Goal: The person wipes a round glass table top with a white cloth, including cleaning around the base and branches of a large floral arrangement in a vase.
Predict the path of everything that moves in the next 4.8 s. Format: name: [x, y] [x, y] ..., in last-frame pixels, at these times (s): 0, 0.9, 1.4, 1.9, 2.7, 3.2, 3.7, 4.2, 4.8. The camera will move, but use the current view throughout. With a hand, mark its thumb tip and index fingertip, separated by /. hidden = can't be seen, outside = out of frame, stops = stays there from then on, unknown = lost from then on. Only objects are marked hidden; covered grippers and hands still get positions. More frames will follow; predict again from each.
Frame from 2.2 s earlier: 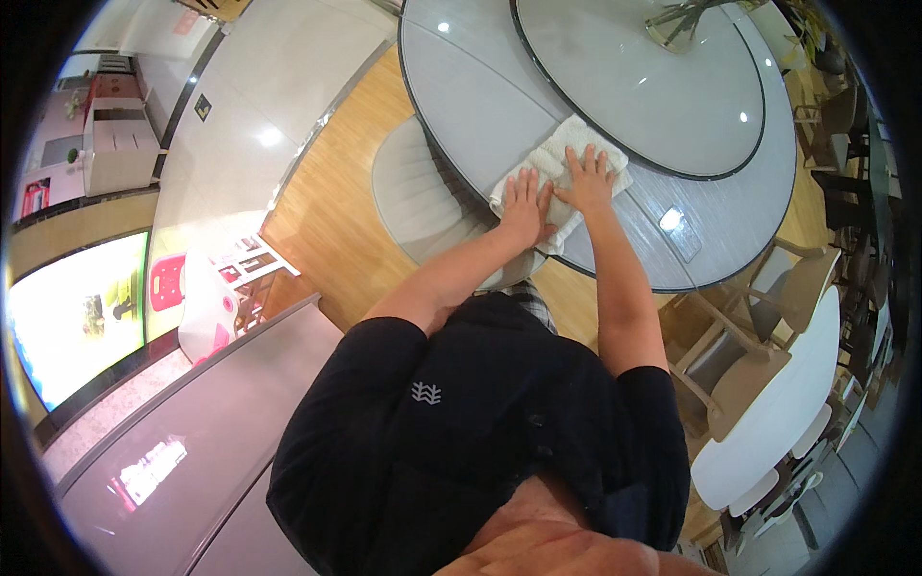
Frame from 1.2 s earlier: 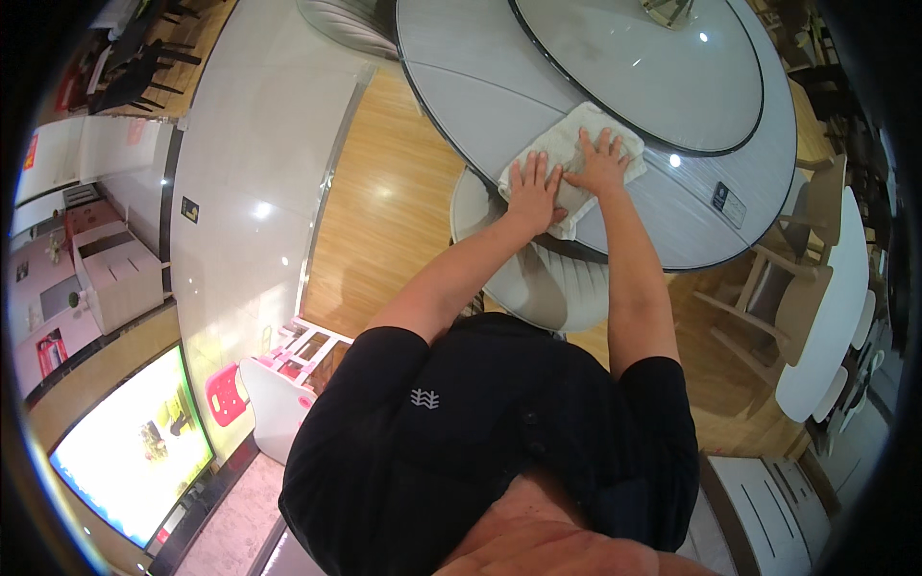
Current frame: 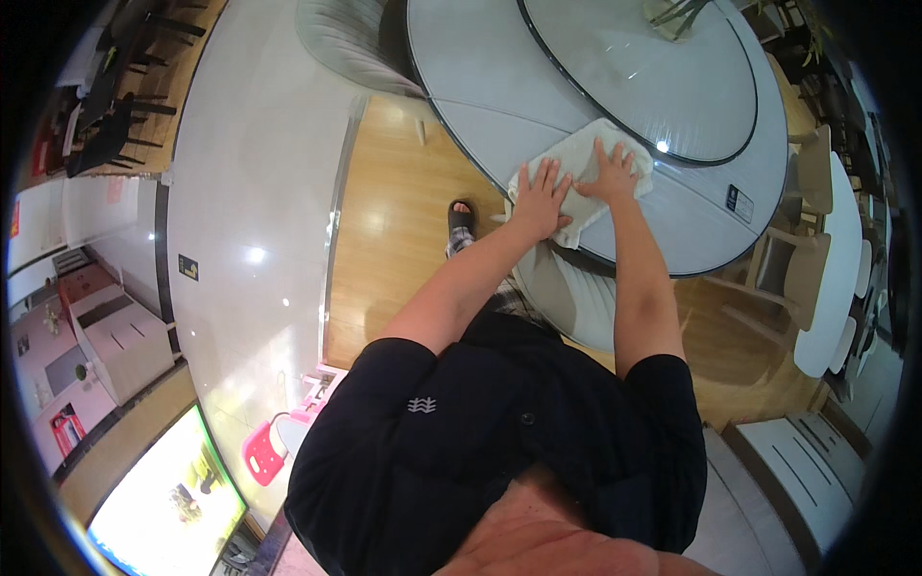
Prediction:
white cloth: hidden [552, 162] [548, 170] [536, 170] [496, 141] [497, 145] [531, 189] [531, 182] [542, 170]

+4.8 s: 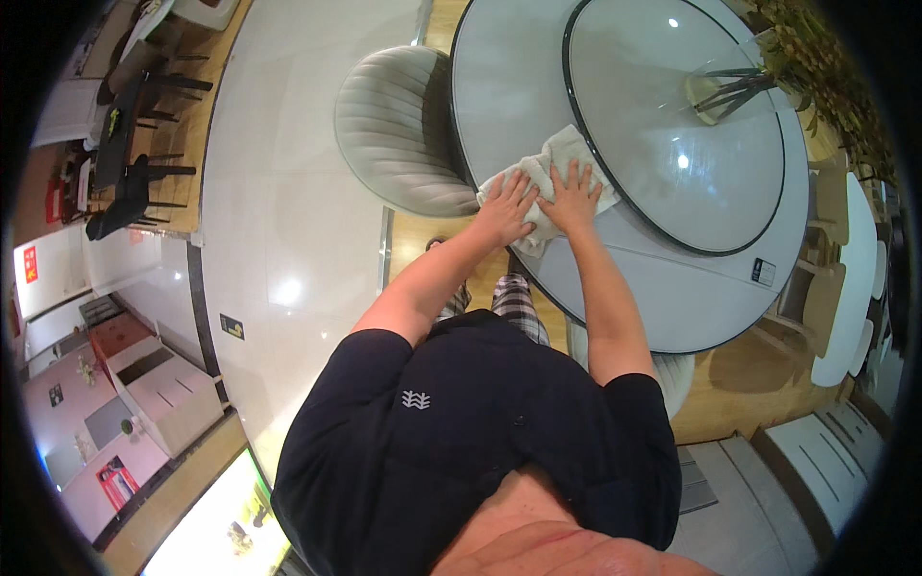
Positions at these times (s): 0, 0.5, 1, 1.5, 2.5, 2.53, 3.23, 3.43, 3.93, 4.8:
white cloth: [547, 187] [572, 197] [555, 202] [563, 198] [580, 192] [581, 191] [571, 206] [572, 218] [576, 234] [573, 207]
left hand: [533, 226]/[534, 187] [552, 227]/[564, 190] unknown
right hand: [538, 202]/[551, 166] [563, 206]/[588, 177] [544, 210]/[572, 182] unknown

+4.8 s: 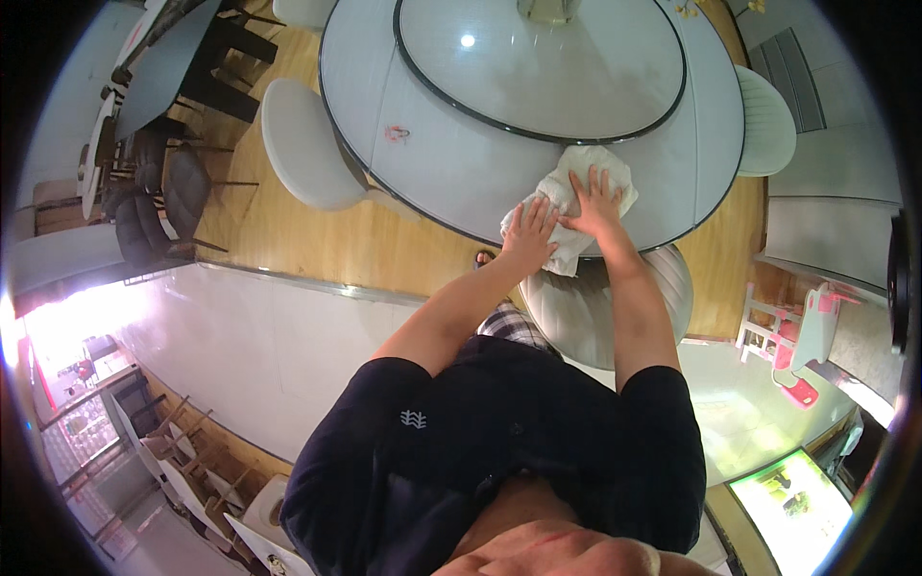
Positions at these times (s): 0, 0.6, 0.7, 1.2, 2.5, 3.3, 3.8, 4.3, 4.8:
white cloth: [571, 204] [573, 217] [570, 217] [519, 208] [520, 155] [552, 68] [570, 41] [562, 49] [557, 79]
left hand: [556, 247]/[554, 211] [546, 256]/[554, 221] [542, 255]/[551, 220] [485, 235]/[499, 201] [500, 161]/[506, 152] [533, 89]/[541, 63] [554, 54]/[561, 32] [544, 62]/[552, 40] [535, 97]/[545, 74]
right hand: [562, 225]/[572, 173] [557, 235]/[582, 191] [554, 233]/[581, 191] [503, 214]/[538, 183] [530, 169]/[539, 147] [540, 87]/[563, 66] [557, 48]/[577, 30] [552, 56]/[570, 41] [544, 92]/[564, 73]

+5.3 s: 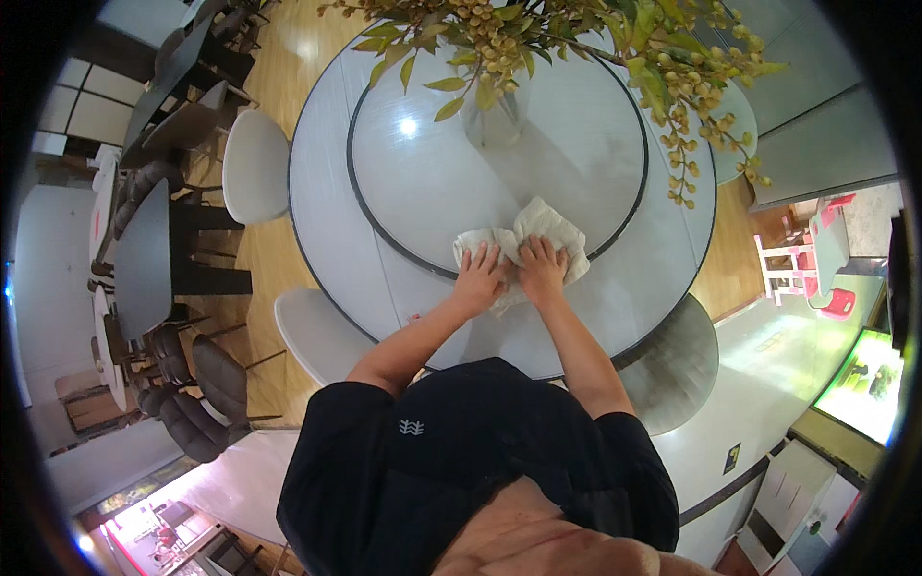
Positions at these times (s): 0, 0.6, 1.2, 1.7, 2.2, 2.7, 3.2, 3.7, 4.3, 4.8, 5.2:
white cloth: [520, 249] [574, 116] [537, 66] [526, 78] [522, 90] [530, 78] [533, 63] [531, 58] [525, 68] [516, 91] [486, 112]
glass vase with flower arrangement: [496, 84] [496, 84] [496, 84] [496, 84] [496, 89] [497, 79] [500, 78] [502, 76] [499, 73] [499, 71] [499, 61]
left hand: [502, 284]/[504, 258] [442, 55]/[440, 46] [430, 24]/[440, 13] [431, 34]/[437, 24] [431, 48]/[455, 29] [490, 50]/[465, 32] [490, 48]/[455, 30] [489, 41]/[449, 24] [487, 40]/[438, 22] [482, 50]/[427, 28] [470, 71]/[409, 44]
right hand: [521, 267]/[523, 247] [578, 124]/[587, 117] [558, 33]/[548, 28] [538, 38]/[530, 39] [536, 49]/[529, 50] [541, 43]/[537, 41] [536, 23]/[531, 24] [530, 6]/[525, 8] [522, 26]/[512, 29] [495, 29]/[485, 33] [488, 48]/[478, 51]

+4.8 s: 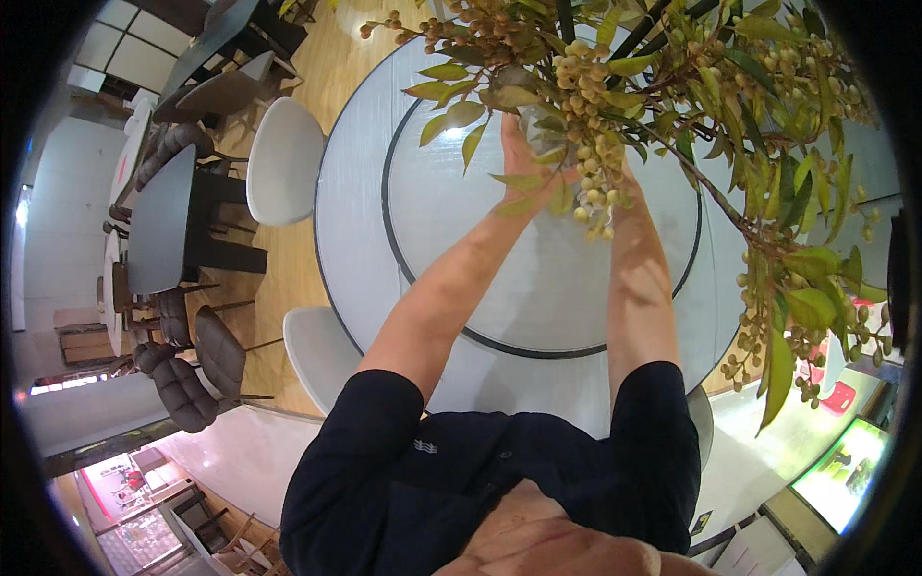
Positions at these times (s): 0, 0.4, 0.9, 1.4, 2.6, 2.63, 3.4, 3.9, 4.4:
white cloth: [601, 204] [561, 230] [559, 235] [549, 231] [568, 224] [569, 221] [569, 218] [537, 209] [526, 223]
glass vase with flower arrangement: [568, 125] [542, 139] [536, 141] [509, 161] [504, 158] [504, 156] [506, 151] [505, 153] [511, 158]
left hand: [584, 162]/[516, 102] [562, 192]/[488, 126] [553, 218]/[464, 139] [526, 226]/[446, 158] [516, 215]/[447, 152] [516, 213]/[445, 152] [512, 188]/[484, 126] [495, 121]/[502, 104] [488, 129]/[498, 110]
right hand: [597, 115]/[582, 112] [587, 150]/[571, 144] [586, 181]/[571, 174] [581, 193]/[574, 179] [611, 155]/[588, 140] [611, 150]/[588, 138] [607, 159]/[595, 141] [547, 205]/[557, 185] [563, 196]/[572, 184]

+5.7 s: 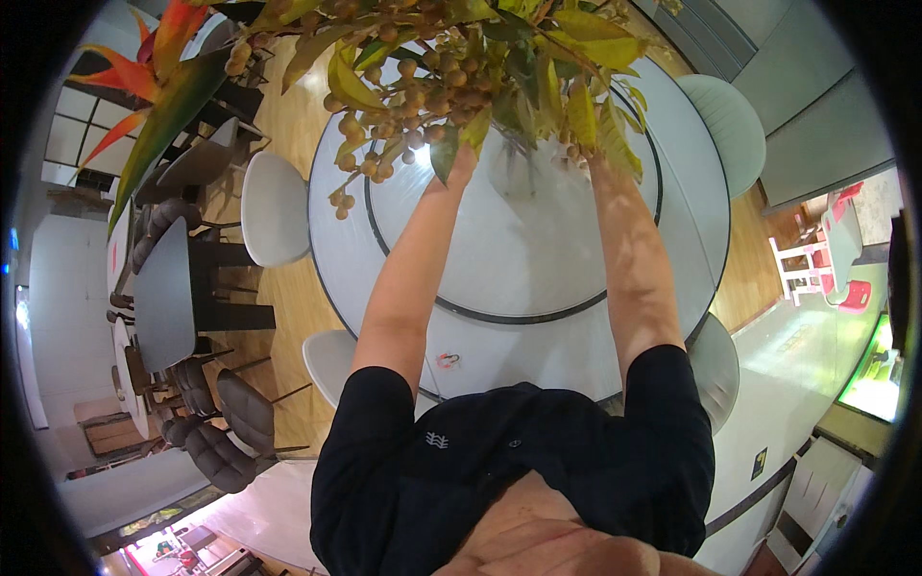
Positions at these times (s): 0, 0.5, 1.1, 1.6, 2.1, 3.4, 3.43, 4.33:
white cloth: [568, 150] [551, 160] [535, 173] [567, 182] [591, 188] [541, 172] [541, 173] [535, 185]
glass vase with flower arrangement: [511, 112] [508, 119] [508, 126] [532, 118] [569, 128] [515, 124] stops
left hand: [471, 110]/[471, 92] [463, 110]/[450, 94] [481, 116]/[466, 98] [511, 105]/[495, 92] [588, 168]/[522, 112] [548, 147]/[489, 107] [549, 146]/[489, 105] [521, 155]/[500, 108]
right hand: [562, 91]/[556, 86] [562, 111]/[564, 93] [568, 144]/[560, 131] [594, 164]/[586, 155] [620, 162]/[613, 143] [536, 170]/[563, 140] [536, 173]/[563, 142] [531, 185]/[558, 161]

